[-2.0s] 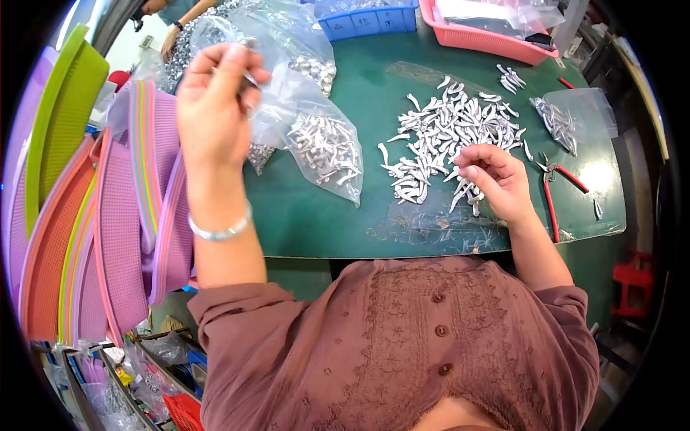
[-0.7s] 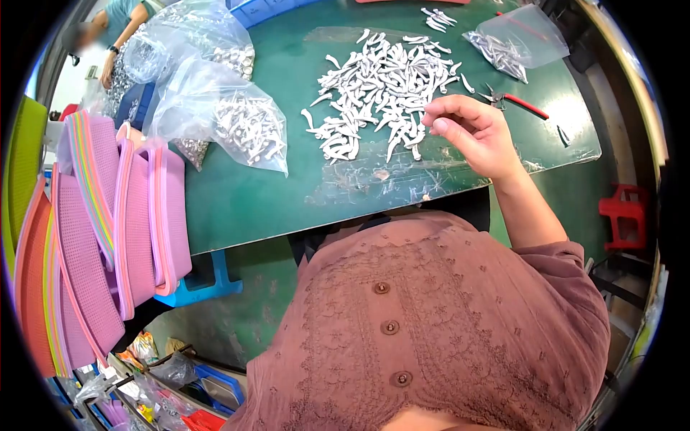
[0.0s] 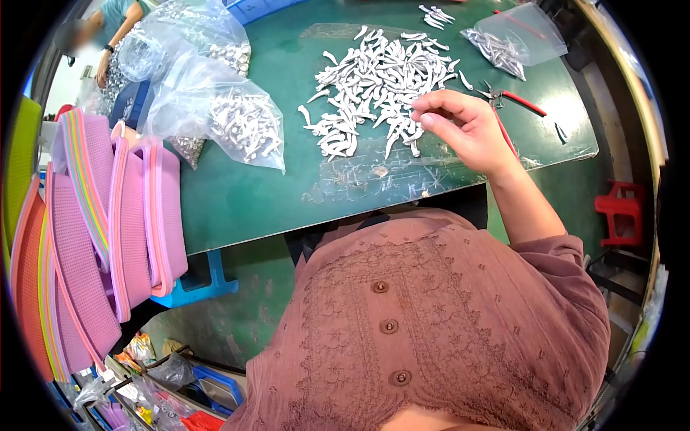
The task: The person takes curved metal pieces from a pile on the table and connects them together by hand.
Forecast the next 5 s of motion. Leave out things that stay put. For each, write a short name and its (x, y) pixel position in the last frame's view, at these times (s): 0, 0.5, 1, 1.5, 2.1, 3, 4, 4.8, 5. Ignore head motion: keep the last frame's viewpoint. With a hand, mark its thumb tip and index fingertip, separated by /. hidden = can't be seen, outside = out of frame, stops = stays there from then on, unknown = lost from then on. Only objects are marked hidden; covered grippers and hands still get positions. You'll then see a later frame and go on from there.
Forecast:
curved silver metal piece: hidden hidden hidden hidden (352, 83) (349, 92) (349, 89) (326, 87) (317, 100)
left hand: (305, 287)/(303, 288) (304, 285)/(302, 287) (304, 284)/(301, 286) (273, 279)/(276, 279) (338, 83)/(349, 87) (333, 92)/(342, 95) (336, 96)/(344, 84) (307, 80)/(319, 80) (308, 82)/(323, 83)
right hand: (427, 119)/(417, 110) (382, 93)/(367, 85) (361, 81)/(352, 82) (366, 86)/(365, 82) (375, 78)/(374, 73) (369, 90)/(369, 83) unknown

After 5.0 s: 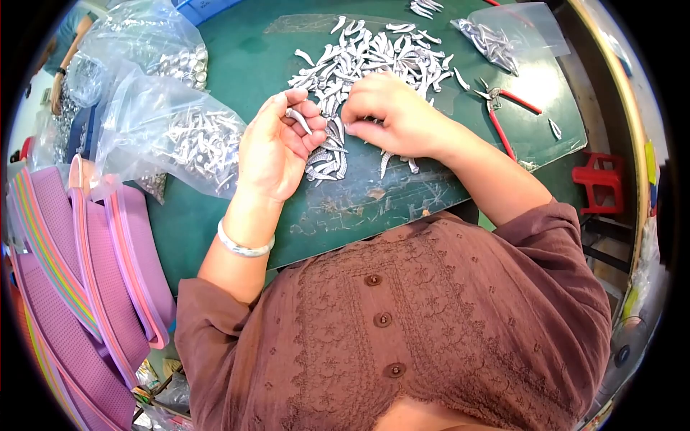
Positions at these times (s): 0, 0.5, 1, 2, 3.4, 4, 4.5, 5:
curved silver metal piece: (299, 119) (331, 150) (324, 145) (320, 139) (317, 136) (317, 135) (316, 135) (295, 129)
curved silver metal piece: hidden (349, 106) (349, 104) (341, 106) (338, 106) (336, 109) (335, 114) (298, 122)
left hand: (285, 97)/(303, 96) (335, 121)/(350, 123) (323, 115)/(340, 115) (324, 113)/(326, 104) (316, 110)/(323, 104) (312, 106)/(321, 102) (311, 107)/(320, 102) (289, 102)/(296, 99)
right hand: (356, 127)/(351, 118) (360, 90)/(361, 86) (363, 91)/(361, 90) (363, 103)/(354, 93) (366, 99)/(349, 82) (362, 115)/(346, 94) (357, 123)/(341, 98) (362, 130)/(356, 121)

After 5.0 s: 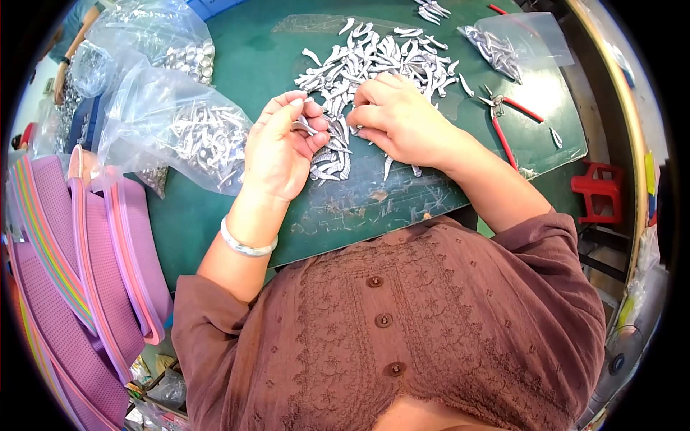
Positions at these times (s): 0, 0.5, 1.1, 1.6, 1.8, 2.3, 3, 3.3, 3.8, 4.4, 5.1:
curved silver metal piece: (302, 128) (328, 154) (328, 153) (323, 147) (326, 146) (327, 143) (325, 141) (322, 137) (317, 127) (316, 144) hidden
curved silver metal piece: hidden (347, 116) (352, 117) (345, 109) (345, 109) (349, 109) (347, 109) (347, 109) (327, 109) hidden hidden
curved silver metal piece: hidden hidden hidden hidden (363, 120) (363, 120) (363, 120) (363, 120) (363, 120) (361, 124) (350, 113)
left hand: (297, 101)/(304, 98) (335, 116)/(345, 121) (335, 115)/(350, 121) (328, 108)/(340, 118) (328, 111)/(341, 110) (328, 111)/(342, 102) (325, 110)/(338, 102) unknown
right hand: (368, 131)/(362, 122) (358, 115)/(359, 111) (365, 117)/(359, 112) (365, 116)/(352, 92) (368, 112)/(356, 85) (373, 110)/(360, 80) (373, 113)/(356, 77) (374, 113)/(357, 77) (376, 110)/(360, 94) (369, 123)/(367, 115) (362, 118)/(356, 108)

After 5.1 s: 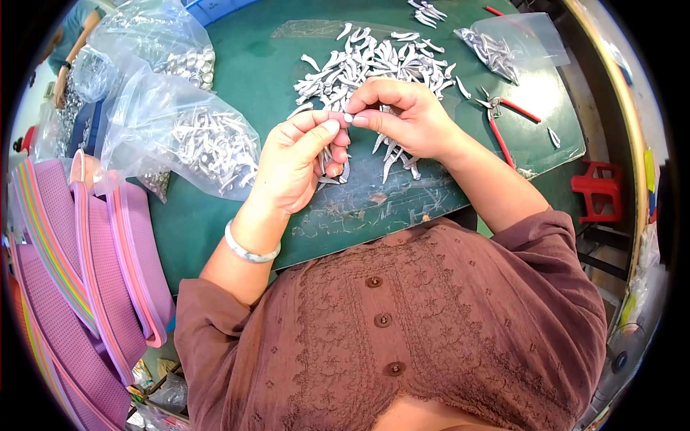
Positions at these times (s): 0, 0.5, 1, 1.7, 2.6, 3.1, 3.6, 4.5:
left hand: (333, 122)/(343, 119) (326, 116)/(333, 116) (323, 115)/(333, 111) (321, 113)/(331, 117) (335, 122)/(346, 126) stops
right hand: (360, 123)/(354, 113) (364, 112)/(349, 95) (366, 112)/(353, 89) (368, 114)/(353, 87) (376, 104)/(359, 80) (376, 103)/(359, 81) (376, 103)/(359, 83) (370, 113)/(357, 88)

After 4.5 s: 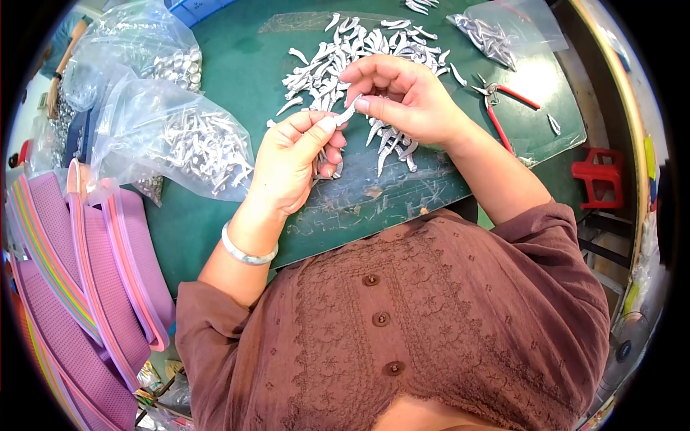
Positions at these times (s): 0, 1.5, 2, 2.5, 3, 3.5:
curved silver metal piece: (347, 112) (336, 116) stops
right hand: (360, 105)/(344, 79) (357, 114)/(341, 94) (357, 115)/(342, 97) (359, 113)/(345, 99) (358, 117)/(344, 103) (357, 121)/(341, 98)

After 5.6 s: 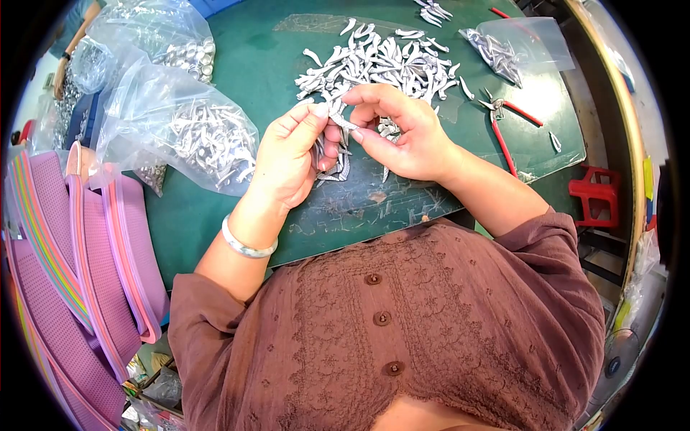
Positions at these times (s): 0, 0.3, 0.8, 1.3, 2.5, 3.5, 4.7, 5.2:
left hand: (321, 105)/(329, 120) (321, 105)/(329, 120) (321, 107)/(330, 120) (321, 110)/(333, 117) (323, 108)/(329, 123) (330, 113)/(336, 126) stops
right hand: (363, 132)/(350, 100) (363, 132)/(351, 98) (363, 133)/(351, 99) (363, 135)/(350, 100) (368, 129)/(354, 95) (374, 119)/(362, 86) stops

